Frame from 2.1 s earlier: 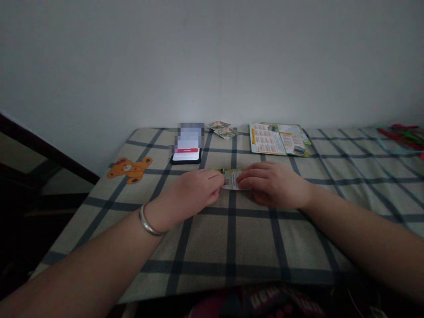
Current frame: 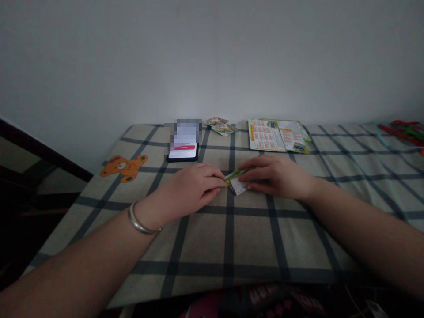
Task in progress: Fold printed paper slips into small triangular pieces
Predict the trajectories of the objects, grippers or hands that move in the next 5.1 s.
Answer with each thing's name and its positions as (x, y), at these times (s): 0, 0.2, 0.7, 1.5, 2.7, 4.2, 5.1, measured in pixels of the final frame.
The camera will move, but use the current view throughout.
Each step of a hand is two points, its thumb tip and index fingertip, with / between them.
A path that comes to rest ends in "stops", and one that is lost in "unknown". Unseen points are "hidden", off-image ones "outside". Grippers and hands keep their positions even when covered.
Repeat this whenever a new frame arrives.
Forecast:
green and white printed paper slip: (237, 182) (235, 183) (235, 183) (241, 180) (238, 172) (235, 177) (241, 176)
left hand: (220, 188)/(227, 187) (218, 188)/(226, 186) (217, 186)/(225, 183) (222, 180)/(225, 178) (223, 177)/(229, 168) (225, 178)/(235, 163) (230, 175)/(237, 167)
right hand: (250, 188)/(239, 183) (246, 187)/(235, 182) (242, 185)/(232, 177) (248, 184)/(243, 173) (248, 184)/(243, 181) (246, 192)/(243, 190) (250, 171)/(251, 172)

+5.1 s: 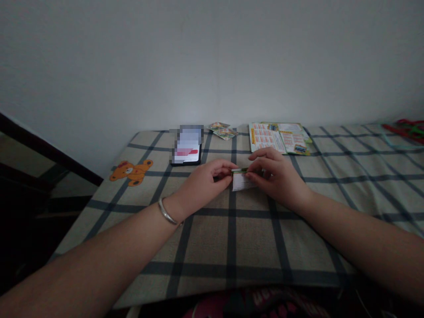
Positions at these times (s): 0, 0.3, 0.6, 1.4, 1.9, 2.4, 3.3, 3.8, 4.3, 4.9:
left hand: (231, 178)/(237, 170) (231, 175)/(237, 170) (236, 178)/(238, 172) (232, 176)/(234, 172) (233, 175)/(236, 173) (232, 174)/(234, 172) (231, 171)/(233, 167) (227, 169)/(228, 167) (224, 168)/(227, 166) (232, 175)/(231, 171)
right hand: (250, 174)/(250, 175) (247, 173)/(251, 173) (247, 173)/(250, 174) (244, 178)/(246, 173) (244, 174)/(251, 174) (242, 174)/(251, 174) (252, 166)/(249, 164) (244, 174)/(246, 172) (241, 176)/(247, 175) (247, 168)/(251, 171)

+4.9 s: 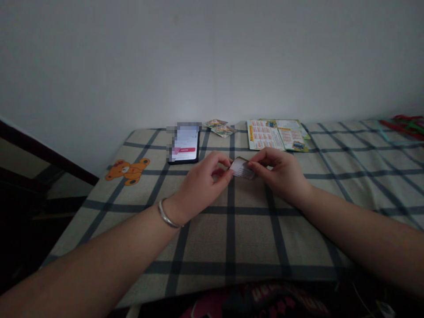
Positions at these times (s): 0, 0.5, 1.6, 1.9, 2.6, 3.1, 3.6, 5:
green and white printed paper slip: (242, 169) (242, 167) (241, 174) (240, 174) (239, 173) (235, 171) (234, 171) (236, 179)
left hand: (231, 173)/(230, 168) (231, 171)/(233, 167) (234, 172)/(230, 170) (235, 170)/(233, 173) (230, 171)/(234, 160) (225, 163)/(225, 159) (223, 162)/(223, 160) (225, 172)/(223, 173)
right hand: (246, 164)/(250, 168) (249, 163)/(253, 167) (243, 169)/(246, 172) (243, 169)/(243, 169) (242, 168)/(242, 163) (243, 168)/(241, 161) (242, 168)/(247, 163) (245, 170)/(243, 171)

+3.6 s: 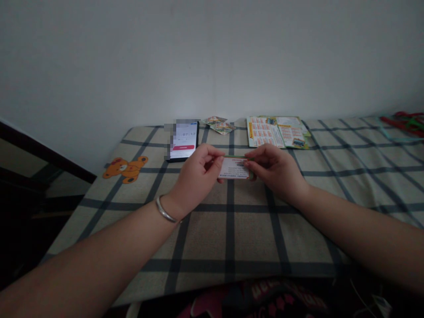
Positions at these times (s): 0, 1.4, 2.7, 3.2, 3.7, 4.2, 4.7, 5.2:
green and white printed paper slip: (234, 168) (236, 176) (230, 178) stops
left hand: (223, 159)/(223, 157) (224, 169)/(222, 171) (215, 184)/(226, 181) (207, 190)/(223, 185) (212, 189)/(223, 189) (213, 193)/(222, 193) stops
right hand: (242, 165)/(246, 160) (244, 167)/(243, 169) (240, 186)/(231, 186) (240, 187)/(229, 187) (239, 188)/(230, 188) (237, 190)/(226, 189) (237, 192)/(229, 188) (241, 190)/(232, 190)

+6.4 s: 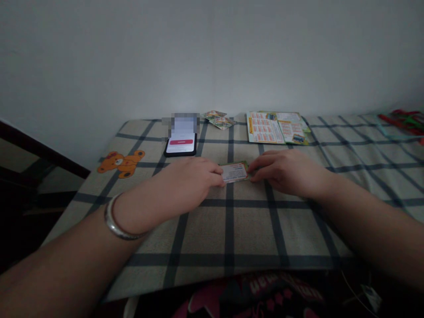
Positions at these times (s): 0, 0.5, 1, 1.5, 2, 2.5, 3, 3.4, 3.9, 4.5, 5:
green and white printed paper slip: (234, 172) (234, 172) (233, 172) (232, 172) (231, 172) (237, 173) (240, 164) (238, 167) (237, 166) (235, 167) (231, 164)
left hand: (208, 183)/(225, 188) (207, 182)/(225, 187) (210, 180)/(226, 185) (213, 167)/(222, 167) (218, 168)/(221, 166) (224, 170)/(227, 170) (227, 174)/(236, 174) (227, 178)/(234, 176) (222, 174)/(232, 164) (223, 171)/(238, 155) (218, 168)/(226, 168)
right hand: (264, 175)/(249, 184) (263, 175)/(252, 183) (246, 175)/(238, 163) (245, 178)/(236, 162) (247, 174)/(236, 162) (251, 164)/(242, 160) (252, 163)/(247, 163) (251, 166)/(246, 165) (249, 168)/(244, 168) (248, 175)/(239, 176) (249, 177)/(241, 179)

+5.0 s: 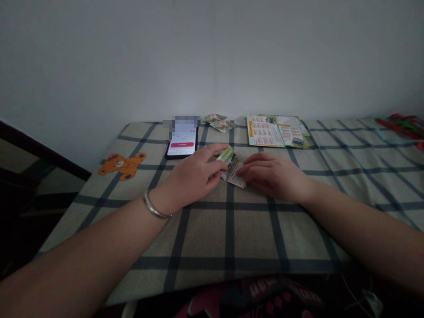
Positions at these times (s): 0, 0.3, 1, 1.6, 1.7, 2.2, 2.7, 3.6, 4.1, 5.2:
left hand: (219, 172)/(227, 171) (221, 174)/(225, 175) (221, 177)/(226, 174) (224, 177)/(230, 176) (226, 177)/(232, 177) (226, 176)/(232, 182) (227, 182)/(233, 186) (229, 186)/(237, 187) (230, 187)/(239, 186) (229, 190)/(228, 191)
right hand: (249, 181)/(242, 183) (247, 186)/(239, 183) (251, 183)/(243, 183) (253, 184)/(245, 183) (251, 181)/(244, 181) (247, 173)/(245, 173) (242, 170)/(242, 172) (243, 174)/(243, 173) (244, 179)/(244, 178) (248, 185)/(238, 187)

